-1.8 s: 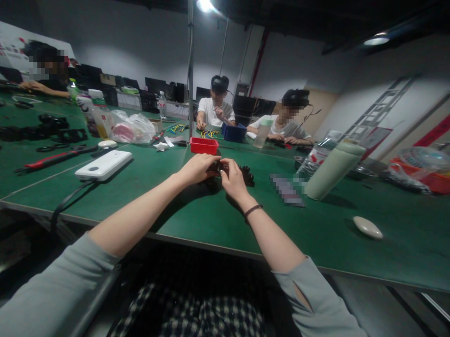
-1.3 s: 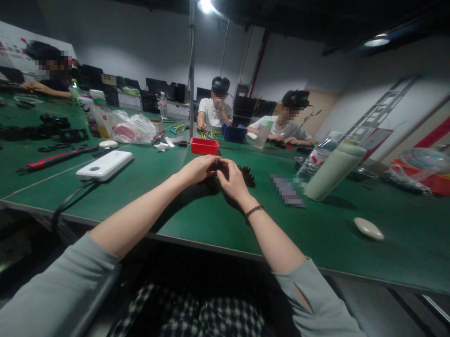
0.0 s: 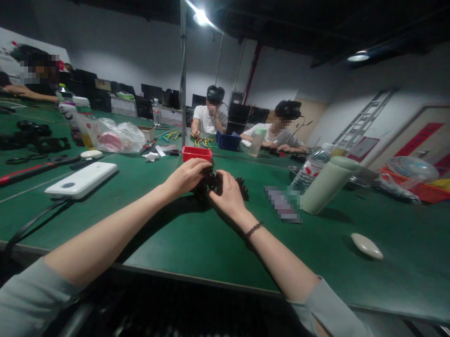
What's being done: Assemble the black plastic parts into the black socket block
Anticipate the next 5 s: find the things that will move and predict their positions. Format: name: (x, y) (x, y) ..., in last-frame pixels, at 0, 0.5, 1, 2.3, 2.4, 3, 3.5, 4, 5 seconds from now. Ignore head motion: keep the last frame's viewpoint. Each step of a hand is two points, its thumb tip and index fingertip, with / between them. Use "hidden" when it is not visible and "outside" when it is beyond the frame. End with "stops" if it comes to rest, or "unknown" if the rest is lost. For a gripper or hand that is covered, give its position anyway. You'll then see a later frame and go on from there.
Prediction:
black socket block with metal pins: hidden hidden hidden hidden hidden hidden (221, 182) (212, 194) (214, 194)
left hand: (204, 174)/(212, 167) (206, 181)/(212, 170) (206, 186)/(208, 177) (209, 209)/(213, 194) (209, 211)/(216, 194) (210, 214)/(215, 202) (210, 207)/(214, 198) (205, 201)/(214, 186) (206, 195)/(213, 184)
right hand: (212, 190)/(215, 172) (205, 204)/(205, 191) (210, 204)/(209, 191) (228, 195)/(219, 186) (226, 195)/(219, 187) (228, 194)/(222, 192) (227, 190)/(225, 187) (221, 198)/(218, 195) (222, 197)/(217, 186)

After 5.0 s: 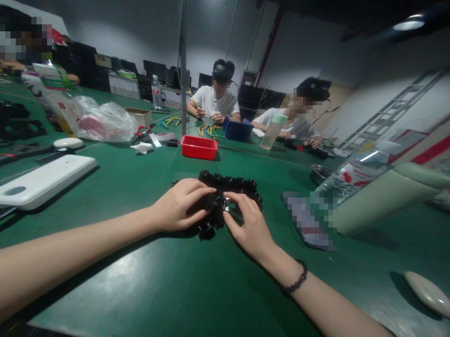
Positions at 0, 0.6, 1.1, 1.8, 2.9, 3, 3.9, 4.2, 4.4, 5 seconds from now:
black socket block with metal pins: hidden hidden hidden (240, 197) (221, 201) (218, 204) (216, 202) (217, 202) (218, 202) (219, 210)
left hand: (206, 208)/(216, 193) (207, 209)/(219, 190) (207, 208)/(216, 195) (208, 208)/(215, 189) (209, 210)/(216, 193) (208, 212)/(218, 195) (205, 204)/(220, 181) (208, 204)/(221, 185) (207, 202)/(220, 185) (206, 204)/(218, 199)
right hand: (227, 211)/(222, 196) (223, 215)/(216, 201) (224, 214)/(219, 200) (245, 203)/(238, 191) (232, 210)/(230, 201) (228, 214)/(225, 205) (228, 210)/(220, 193) (230, 208)/(221, 199) (231, 207)/(223, 198) (239, 204)/(231, 196)

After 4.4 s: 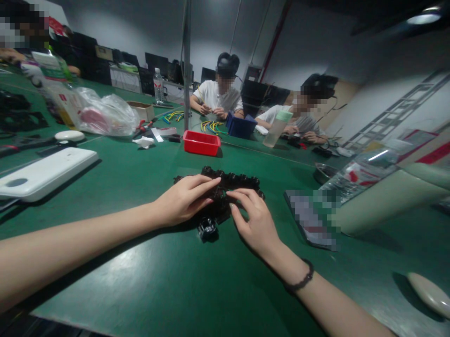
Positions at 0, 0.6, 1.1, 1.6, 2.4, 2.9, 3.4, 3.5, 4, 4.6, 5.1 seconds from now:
black socket block with metal pins: hidden hidden (253, 196) (256, 193) (218, 200) (216, 190) (217, 202) (217, 200) (215, 192) (238, 221) (238, 221)
left hand: (209, 198)/(223, 181) (208, 200)/(220, 195) (198, 184)/(209, 180) (205, 193)/(215, 187) (214, 206)/(216, 188) (208, 195)/(215, 180) (211, 206)/(220, 193) (210, 202)/(218, 188) (211, 198)/(217, 179) (212, 199)/(225, 188) (204, 182)/(211, 179)
right hand: (234, 204)/(226, 194) (242, 202)/(233, 193) (263, 203)/(255, 189) (253, 195)/(250, 179) (225, 209)/(224, 196) (235, 201)/(230, 186) (215, 219)/(219, 191) (220, 215)/(225, 190) (228, 205)/(231, 191) (251, 188)/(248, 176) (257, 192)/(251, 183)

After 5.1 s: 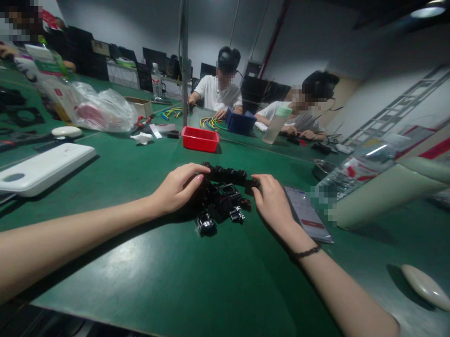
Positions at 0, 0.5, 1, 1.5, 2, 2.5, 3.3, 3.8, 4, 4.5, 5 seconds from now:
black square-faced socket block: (251, 183) (254, 181) (220, 191) (218, 193) (216, 195) (218, 192) (206, 181) (218, 195) (221, 196) (198, 195) (198, 195)
left hand: (202, 177)/(210, 174) (206, 185)/(212, 179) (212, 204)/(220, 179) (211, 208)/(220, 178) (211, 209)/(222, 180) (212, 212)/(222, 176) (209, 196)/(211, 164) (211, 210)/(216, 185) (213, 213)/(222, 187) (185, 179)/(197, 166) (189, 179)/(195, 168)
right hand: (256, 187)/(250, 179) (256, 185)/(256, 176) (228, 201)/(226, 184) (226, 203)/(220, 187) (226, 204)/(221, 189) (226, 202)/(222, 186) (237, 191)/(236, 179) (222, 204)/(220, 184) (224, 203)/(221, 188) (248, 190)/(245, 181) (245, 187)/(240, 181)

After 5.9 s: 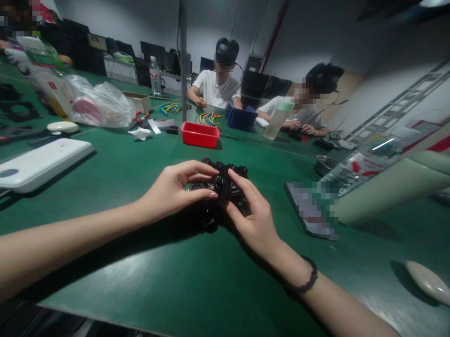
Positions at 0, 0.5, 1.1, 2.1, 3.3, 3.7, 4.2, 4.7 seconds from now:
black plastic socket piece: hidden hidden hidden (214, 169) (224, 169) (229, 166) (241, 175) (236, 181)
left hand: (218, 195)/(218, 176) (217, 190)/(218, 177) (197, 172)/(199, 166) (207, 169)/(215, 165) (218, 176)/(223, 162) (223, 179)/(232, 157) (198, 176)/(205, 159) (198, 176)/(204, 165)
right hand: (226, 199)/(224, 170) (227, 196)/(224, 177) (236, 188)/(229, 178) (232, 180)/(226, 174) (223, 181)/(224, 163) (229, 176)/(230, 162) (239, 178)/(235, 169) (228, 185)/(225, 174)

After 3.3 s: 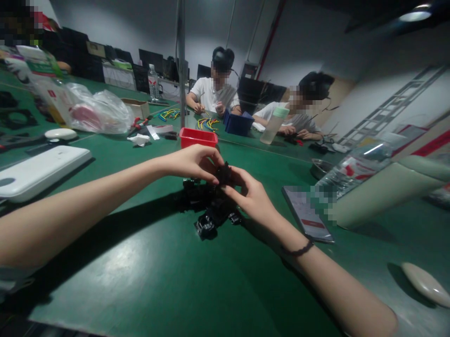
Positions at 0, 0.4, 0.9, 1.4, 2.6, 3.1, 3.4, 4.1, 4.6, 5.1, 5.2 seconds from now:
black plastic socket piece: (223, 175) (228, 172) (239, 180) (234, 186) hidden hidden hidden hidden hidden hidden hidden
black square-faced socket block: hidden hidden hidden (204, 174) (217, 162) (230, 172) (229, 177) (227, 181) (225, 187) stops
black plastic socket piece: hidden hidden hidden hidden hidden hidden hidden hidden (212, 166) (237, 166) (236, 166)
left hand: (217, 182)/(221, 168) (222, 184)/(230, 162) (197, 182)/(203, 165) (197, 182)/(203, 170) (213, 165)/(215, 156) (227, 177)/(226, 168) (213, 174)/(213, 168) (216, 172)/(223, 166) (213, 169)/(216, 162) (233, 169)/(229, 159) (233, 169)/(229, 160)
right hand: (222, 187)/(223, 168) (228, 181)/(229, 167) (238, 183)/(233, 174) (227, 191)/(223, 179) (231, 183)/(226, 171) (231, 181)/(230, 164) (232, 184)/(229, 169) (231, 188)/(224, 173) (235, 178)/(230, 168) (234, 177)/(235, 158) (233, 177)/(236, 158)

